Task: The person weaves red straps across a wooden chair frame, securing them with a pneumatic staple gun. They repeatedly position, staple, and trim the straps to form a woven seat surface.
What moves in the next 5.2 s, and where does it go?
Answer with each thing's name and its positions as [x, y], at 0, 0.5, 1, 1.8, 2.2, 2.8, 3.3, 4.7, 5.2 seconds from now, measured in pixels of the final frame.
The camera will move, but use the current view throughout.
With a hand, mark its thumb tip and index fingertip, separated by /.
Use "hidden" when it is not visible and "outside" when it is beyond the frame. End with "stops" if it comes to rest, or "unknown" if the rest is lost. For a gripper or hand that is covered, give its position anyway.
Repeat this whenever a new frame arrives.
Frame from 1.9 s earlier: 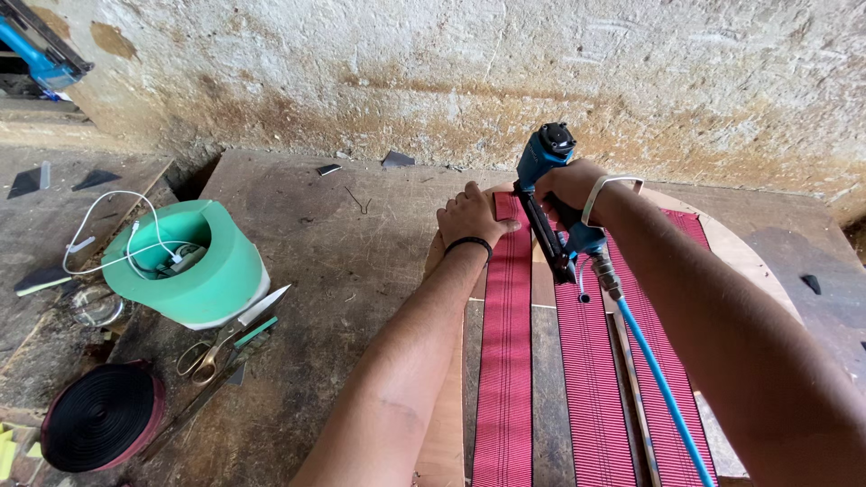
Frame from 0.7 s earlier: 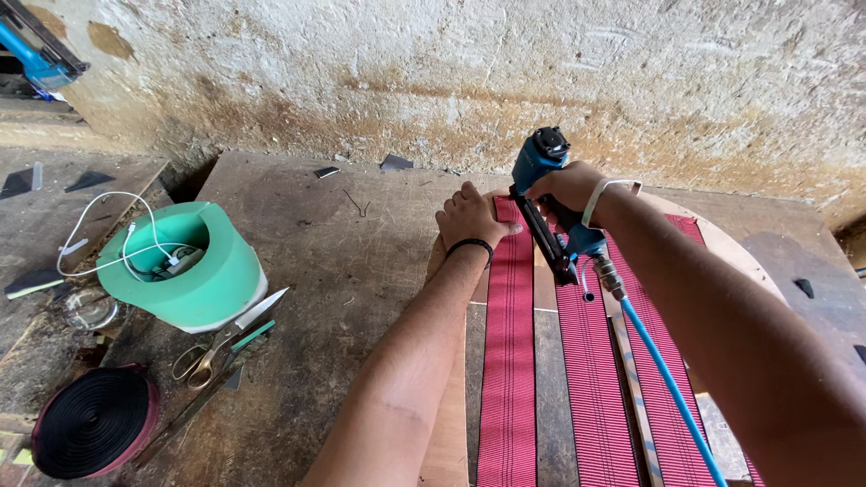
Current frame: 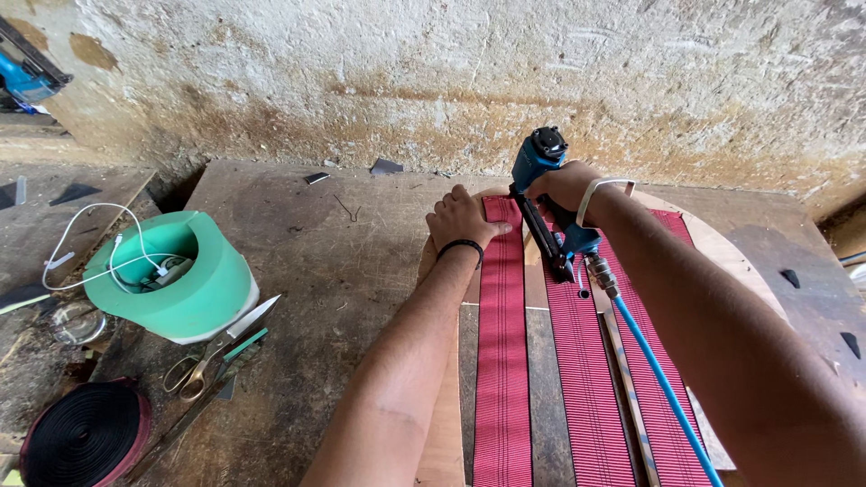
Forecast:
blue pneumatic staple gun: [551, 200] [587, 273] [710, 452] [711, 464] [711, 464] [711, 464] [711, 464] [711, 464] [718, 459]
long red webbing strap: [502, 352] [505, 359] [500, 406] outside [505, 472] outside outside outside outside
left hand: [509, 229]/[459, 196] [513, 229]/[465, 192] [518, 258]/[507, 225] [530, 400]/[550, 392] [519, 362]/[531, 380] outside outside outside outside
right hand: [529, 194]/[537, 202] [588, 304]/[587, 276] outside/[697, 446] outside outside outside outside outside outside/[730, 443]

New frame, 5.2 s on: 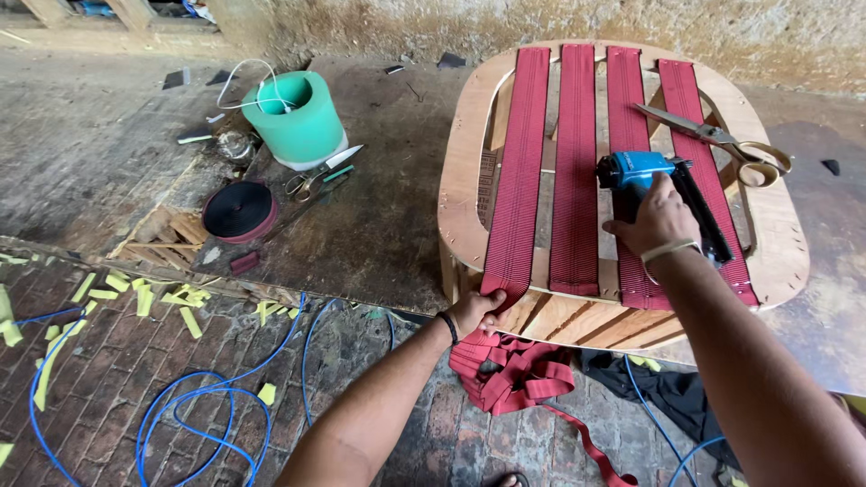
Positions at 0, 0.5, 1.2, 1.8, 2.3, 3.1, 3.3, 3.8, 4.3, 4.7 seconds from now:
blue pneumatic staple gun: [652, 189] [590, 288] [562, 290] [525, 274] [551, 282] [552, 281] [610, 276] [693, 223] [692, 223] [686, 219]
long red webbing strap: [498, 298] [511, 304] [531, 308] [523, 296] [530, 298] [532, 302] [522, 300] [565, 372] stops
left hand: [503, 289]/[499, 315] [509, 293]/[510, 305] [511, 298]/[514, 303] [509, 292]/[507, 317] [510, 291]/[508, 317] [514, 296]/[510, 320] [506, 287]/[511, 311] [465, 235]/[464, 238] [598, 192]/[561, 150] [596, 188]/[559, 148]
right hand: [603, 225]/[661, 174] [576, 316]/[583, 316] [534, 317]/[553, 336] [497, 301]/[511, 311] [521, 305]/[537, 317] [514, 305]/[532, 316] [587, 293]/[597, 297] [678, 254]/[682, 208] [671, 265]/[697, 203] [678, 263]/[696, 202]

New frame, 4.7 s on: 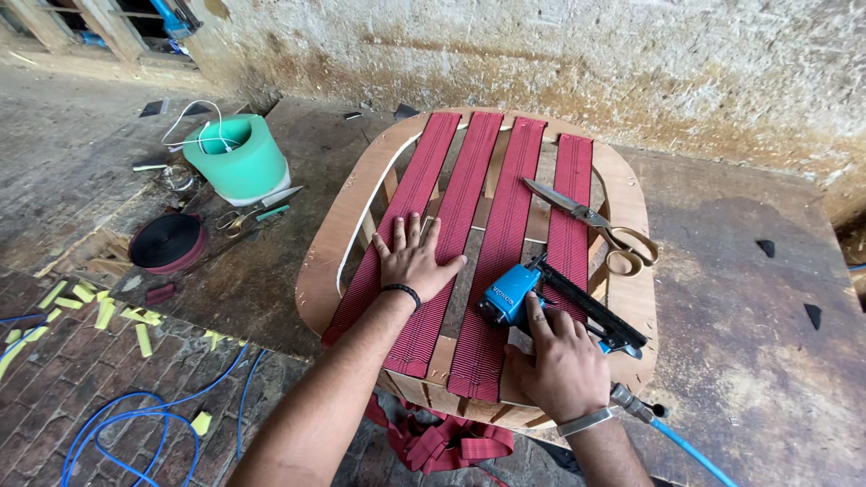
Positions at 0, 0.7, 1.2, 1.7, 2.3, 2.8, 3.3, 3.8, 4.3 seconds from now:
large brass-handled scissors: [593, 219] [593, 219] [593, 219] [597, 219] [508, 287] [457, 384] [396, 364] [371, 359] [386, 396]
long red webbing strap: [440, 440] [440, 440] [440, 440] [440, 440] [440, 440] [372, 366] [361, 397] [359, 397] [373, 409]
left hand: [462, 259]/[435, 216] [464, 261]/[435, 219] [469, 265]/[440, 223] [468, 266]/[438, 223] [445, 278]/[428, 236] [338, 349]/[319, 331] [319, 364]/[328, 358] [324, 366]/[332, 355] [336, 370]/[343, 380]
right hand: [508, 350]/[533, 288] [509, 354]/[536, 294] [609, 277]/[615, 263] [621, 254]/[630, 243] [504, 353]/[510, 367] [496, 420]/[508, 431] [424, 369]/[452, 396] [388, 386]/[421, 392] [385, 452]/[402, 464]

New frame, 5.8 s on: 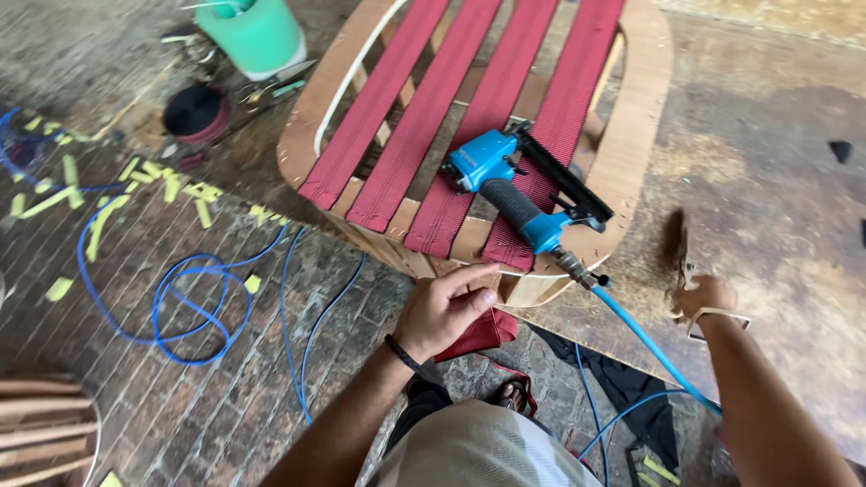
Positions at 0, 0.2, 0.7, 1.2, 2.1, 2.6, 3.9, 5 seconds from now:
blue pneumatic staple gun: [521, 187] [521, 187] [505, 167] [563, 327] [541, 302] [529, 299] [407, 252] [284, 202]
large brass-handled scissors: [685, 264] [655, 279] stops
long red webbing strap: [484, 331] [481, 332] [465, 340] [373, 306] [411, 337] [395, 321] [350, 307] [292, 285]
left hand: [491, 293]/[493, 266] [496, 299]/[493, 252] [484, 308]/[491, 252] [475, 308]/[495, 253] [429, 299]/[426, 295] [426, 256]/[424, 247] [353, 229]/[357, 216] [287, 204]/[281, 179]
right hand: [671, 276]/[681, 286] [665, 187]/[676, 175] [509, 210]/[537, 165] [521, 353]/[547, 364] [514, 331]/[531, 344] [504, 328]/[513, 326] [420, 286]/[433, 286] [342, 242]/[363, 248]

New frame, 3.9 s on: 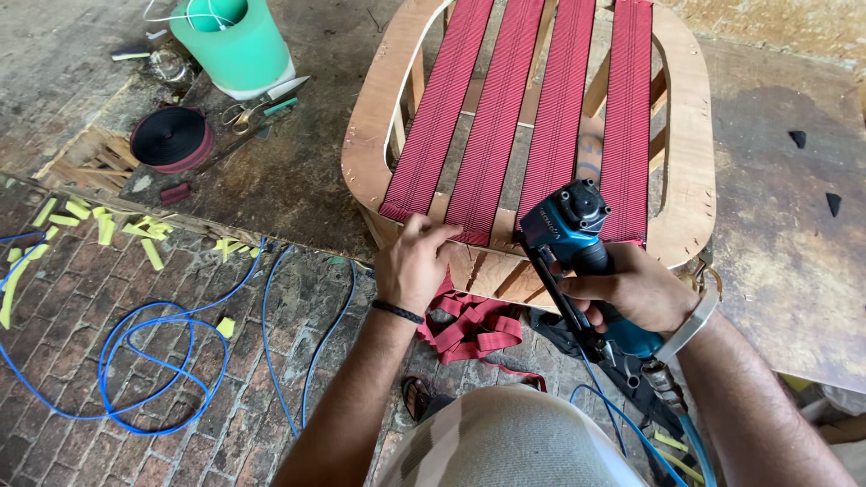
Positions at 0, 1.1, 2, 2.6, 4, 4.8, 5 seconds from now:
blue pneumatic staple gun: [579, 257] [474, 219] [415, 209] [392, 198] [737, 319] [752, 319] [752, 319]
long red webbing strap: [467, 325] [409, 311] [371, 302] [361, 302] [584, 313] [628, 345] [627, 346]
wooden chair frame: [530, 115] [530, 115] [530, 115] [530, 115] [530, 115] [530, 115] [523, 139]
left hand: [451, 246]/[455, 233] [375, 227]/[369, 201] [370, 181]/[355, 183] [330, 206]/[327, 203] [683, 277]/[680, 261] [635, 267]/[643, 239] [636, 267]/[643, 242]
right hand: [564, 292]/[570, 292] [474, 258]/[490, 262] [416, 247]/[425, 252] [390, 234]/[401, 235] [726, 335]/[744, 307] [720, 285]/[718, 275] [718, 198]/[709, 191]

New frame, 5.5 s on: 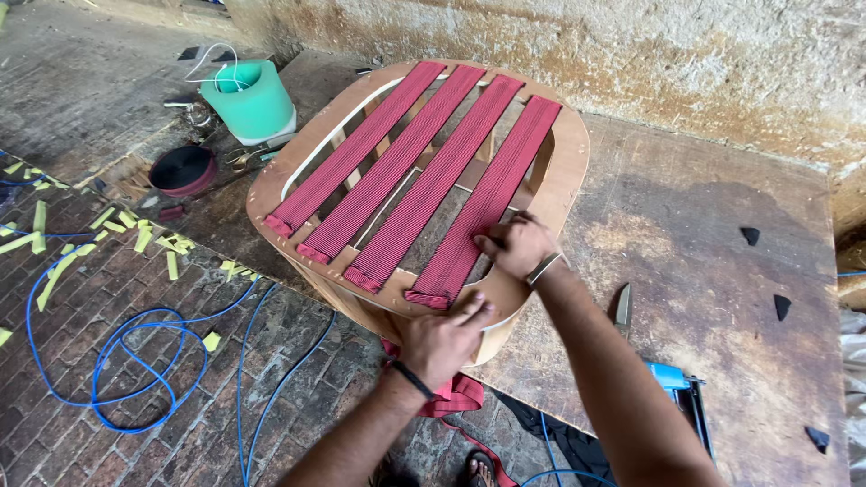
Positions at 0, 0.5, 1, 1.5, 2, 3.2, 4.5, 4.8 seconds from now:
long red webbing strap: [453, 392] [372, 363] [338, 344] [292, 280] [359, 309] [462, 308] [464, 281] [487, 279]
wooden chair frame: [422, 183] [408, 181] [394, 191] [401, 198] [394, 194] stops
left hand: [473, 324]/[486, 309] [267, 306]/[285, 278] [349, 270]/[350, 259] [290, 224]/[291, 215] [369, 246]/[371, 240] [493, 222]/[512, 220] [490, 197]/[490, 189] [513, 134]/[512, 123]
right hand: [478, 241]/[491, 244] [359, 282]/[360, 261] [430, 254]/[449, 257] [349, 318]/[403, 288] [357, 328]/[379, 295] [481, 261]/[491, 252] [463, 249]/[479, 245] [456, 177]/[493, 149]

